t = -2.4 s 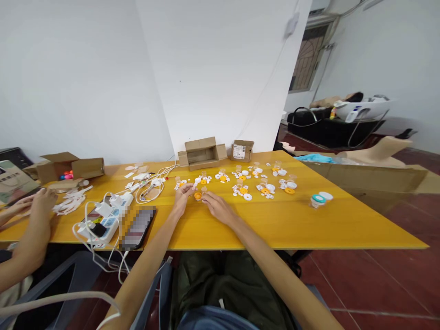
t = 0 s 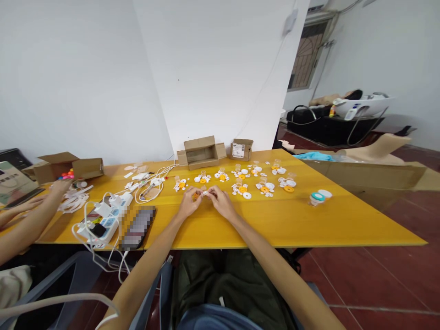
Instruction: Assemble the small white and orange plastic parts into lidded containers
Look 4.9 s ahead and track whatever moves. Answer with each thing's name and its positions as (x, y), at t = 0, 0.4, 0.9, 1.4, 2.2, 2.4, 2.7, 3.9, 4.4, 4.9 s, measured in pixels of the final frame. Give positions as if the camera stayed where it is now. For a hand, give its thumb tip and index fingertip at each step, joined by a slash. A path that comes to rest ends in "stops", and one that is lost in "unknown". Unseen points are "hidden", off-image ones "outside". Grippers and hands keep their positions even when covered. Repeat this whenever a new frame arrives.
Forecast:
small white plastic gear: (205, 193) (205, 193) (205, 193) (206, 194) (206, 194) (206, 194) (206, 194) (195, 187) (198, 189) (199, 189)
left hand: (203, 195)/(204, 197) (204, 195)/(204, 196) (204, 196)/(204, 197) (204, 195)/(204, 198) (204, 196)/(206, 195) (206, 198)/(208, 194) (206, 196)/(208, 195) (197, 187)/(197, 185) (200, 190)/(198, 187) (201, 190)/(200, 187)

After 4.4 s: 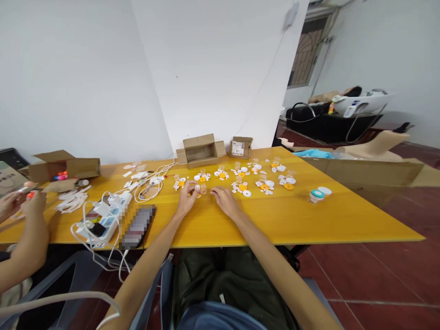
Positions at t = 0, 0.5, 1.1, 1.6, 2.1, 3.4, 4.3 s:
small white plastic gear: (197, 188) (199, 188) (200, 188) (201, 190) (209, 195) stops
left hand: (200, 188)/(197, 186) (200, 188)/(200, 186) (201, 190)/(200, 192) (203, 193)/(205, 194) (208, 198)/(209, 197) (209, 195)/(204, 191) (208, 193)/(204, 190)

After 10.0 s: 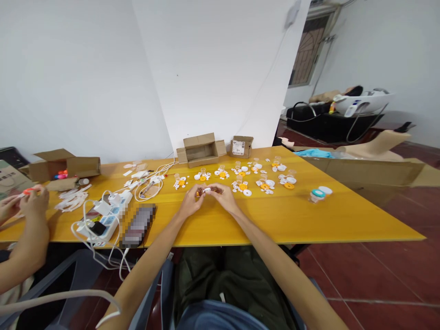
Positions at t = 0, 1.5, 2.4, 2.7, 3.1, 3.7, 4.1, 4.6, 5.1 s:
round orange plastic base: hidden (198, 193) (205, 198) stops
left hand: (204, 194)/(206, 192) (200, 198)/(196, 192) (208, 202)/(205, 199) stops
right hand: (205, 192)/(204, 190) (212, 187)/(211, 187) (206, 196)/(202, 195) stops

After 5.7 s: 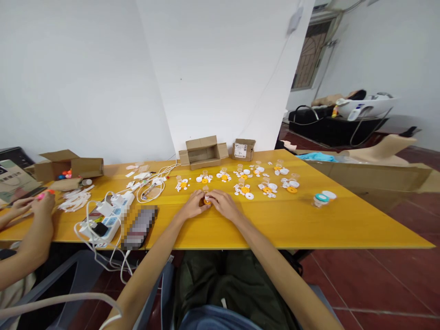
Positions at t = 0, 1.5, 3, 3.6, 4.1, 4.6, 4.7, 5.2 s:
left hand: (211, 205)/(209, 202) (208, 204)/(210, 198) (210, 199)/(209, 194) stops

